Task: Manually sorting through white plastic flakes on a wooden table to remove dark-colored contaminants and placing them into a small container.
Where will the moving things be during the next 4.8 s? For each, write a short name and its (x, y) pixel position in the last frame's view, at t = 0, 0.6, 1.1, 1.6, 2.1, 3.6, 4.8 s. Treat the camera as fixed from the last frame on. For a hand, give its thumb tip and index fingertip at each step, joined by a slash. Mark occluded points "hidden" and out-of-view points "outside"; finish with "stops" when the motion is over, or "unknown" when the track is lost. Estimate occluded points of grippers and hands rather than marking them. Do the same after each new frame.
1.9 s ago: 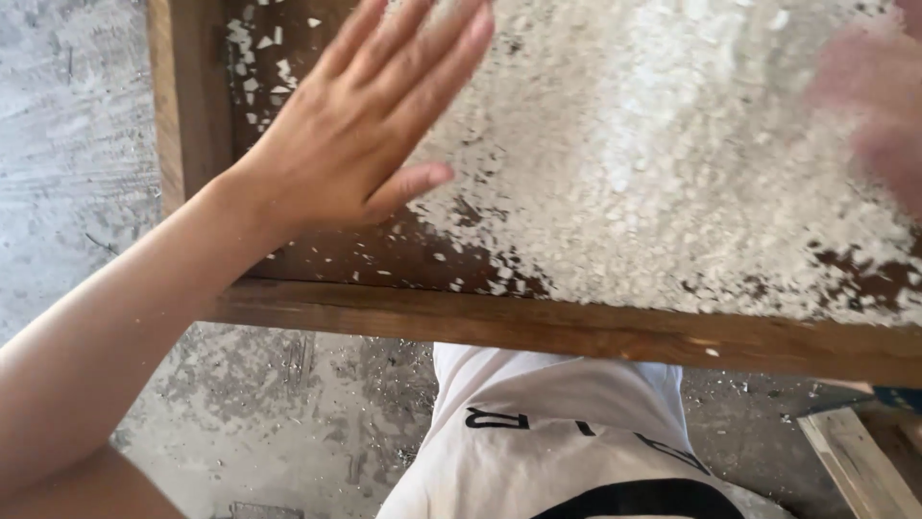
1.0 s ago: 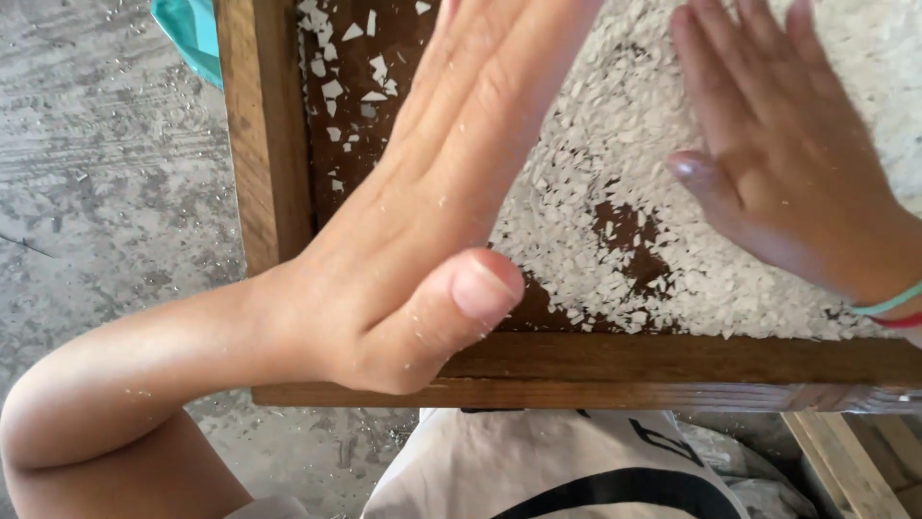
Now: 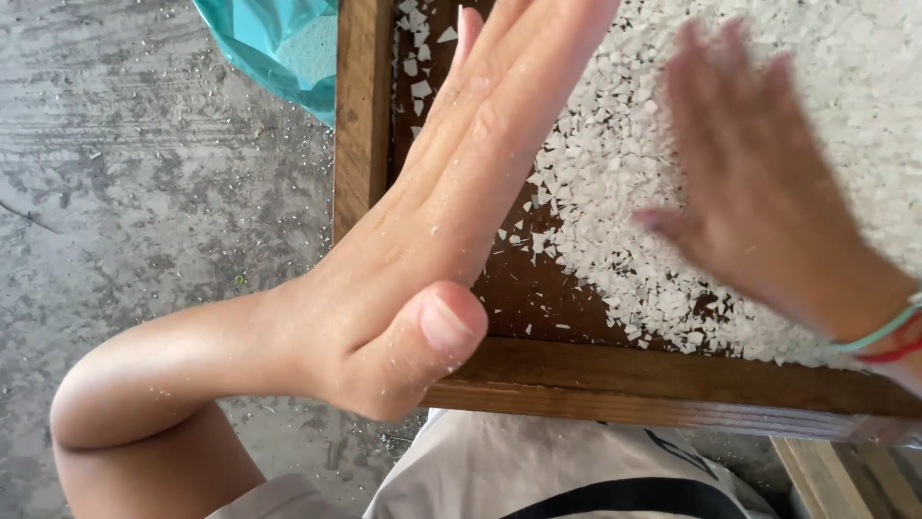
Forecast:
pile of white plastic flakes: (735, 173) (837, 153) outside outside outside outside outside
right hand: (617, 231)/(662, 64) (648, 152)/outside outside outside outside outside outside

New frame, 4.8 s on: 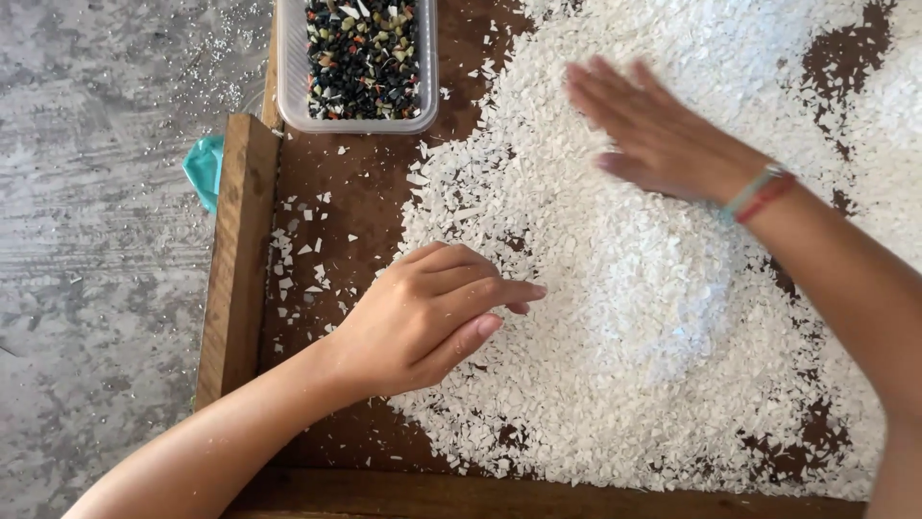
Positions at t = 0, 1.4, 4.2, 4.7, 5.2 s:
pile of white plastic flakes: (627, 252) (634, 250) (604, 259) (606, 246) (640, 253)
left hand: (494, 322)/(535, 294) (498, 316)/(540, 291) (597, 124)/(601, 63) (568, 79)/(561, 19) (544, 326)/(577, 241)
right hand: (593, 167)/(567, 82) (790, 146)/(805, 75) unknown

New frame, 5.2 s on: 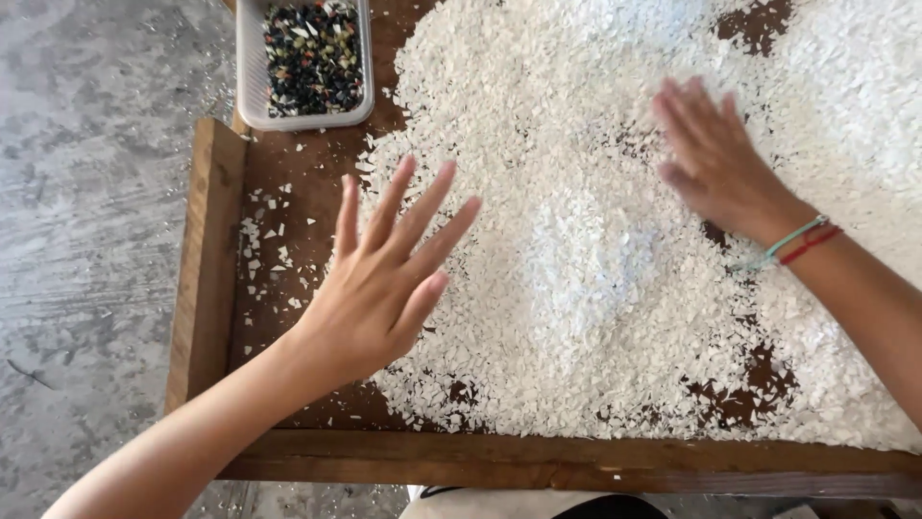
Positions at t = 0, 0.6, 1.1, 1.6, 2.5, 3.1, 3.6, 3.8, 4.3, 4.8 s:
left hand: (450, 269)/(473, 195) (423, 266)/(459, 199) (415, 258)/(458, 196) (416, 256)/(458, 198) (427, 286)/(462, 244) (439, 293)/(476, 269) (407, 256)/(457, 233) (410, 259)/(460, 235) (408, 265)/(466, 242) (395, 239)/(447, 221)
right hand: (659, 178)/(644, 98) (620, 139)/(625, 69) (670, 132)/(672, 107) (691, 113)/(688, 98) (306, 15)/outside (649, 115)/(648, 52) (641, 125)/(662, 58) (662, 108)/(696, 43) (632, 108)/(662, 39) (587, 159)/(576, 93)

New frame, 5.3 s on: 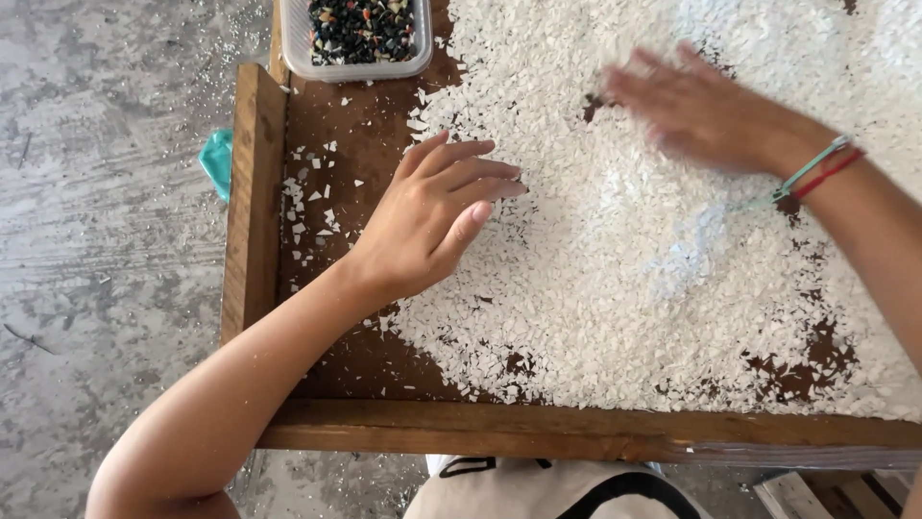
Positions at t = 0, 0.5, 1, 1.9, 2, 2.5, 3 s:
left hand: (486, 208)/(526, 192) (689, 121)/(724, 78) (615, 91)/(627, 35) (497, 253)/(538, 184) (497, 247)/(543, 185) (472, 213)/(524, 161) (468, 201)/(521, 150)
right hand: (638, 131)/(605, 78) (905, 159)/outside unknown

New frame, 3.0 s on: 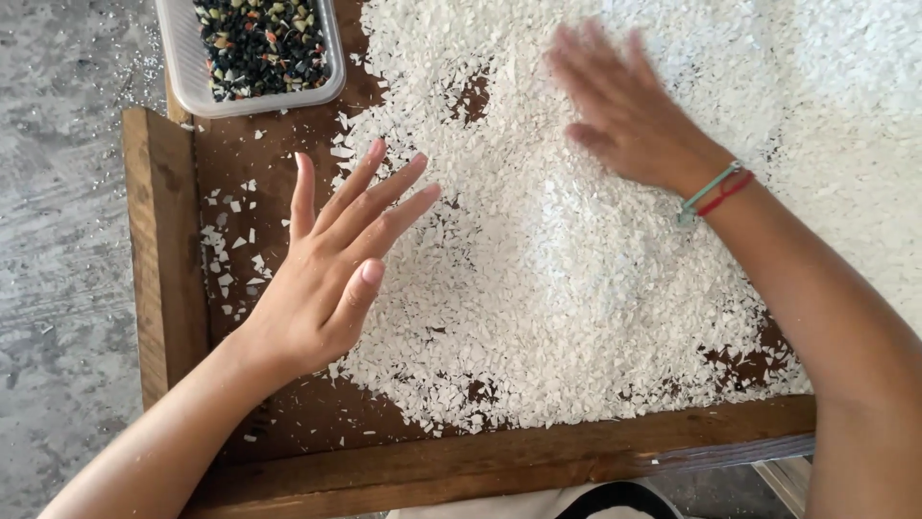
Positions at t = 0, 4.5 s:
left hand: (378, 263)/(437, 189) (479, 80)/(470, 32)
right hand: (567, 133)/(547, 52) (779, 232)/(746, 178)

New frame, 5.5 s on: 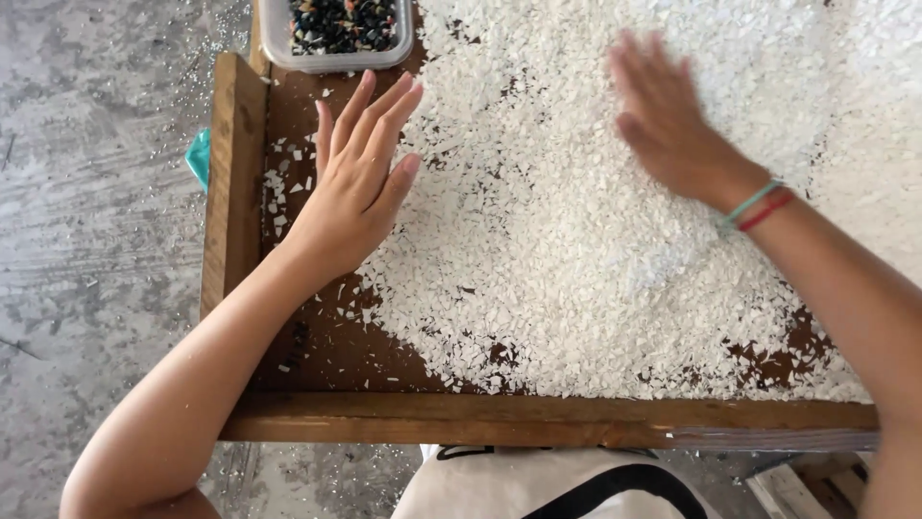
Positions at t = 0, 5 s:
pile of white plastic flakes: (598, 195) (595, 217)
left hand: (414, 157)/(421, 89) (584, 171)/(601, 121)
right hand: (614, 116)/(613, 43) (796, 182)/(765, 151)

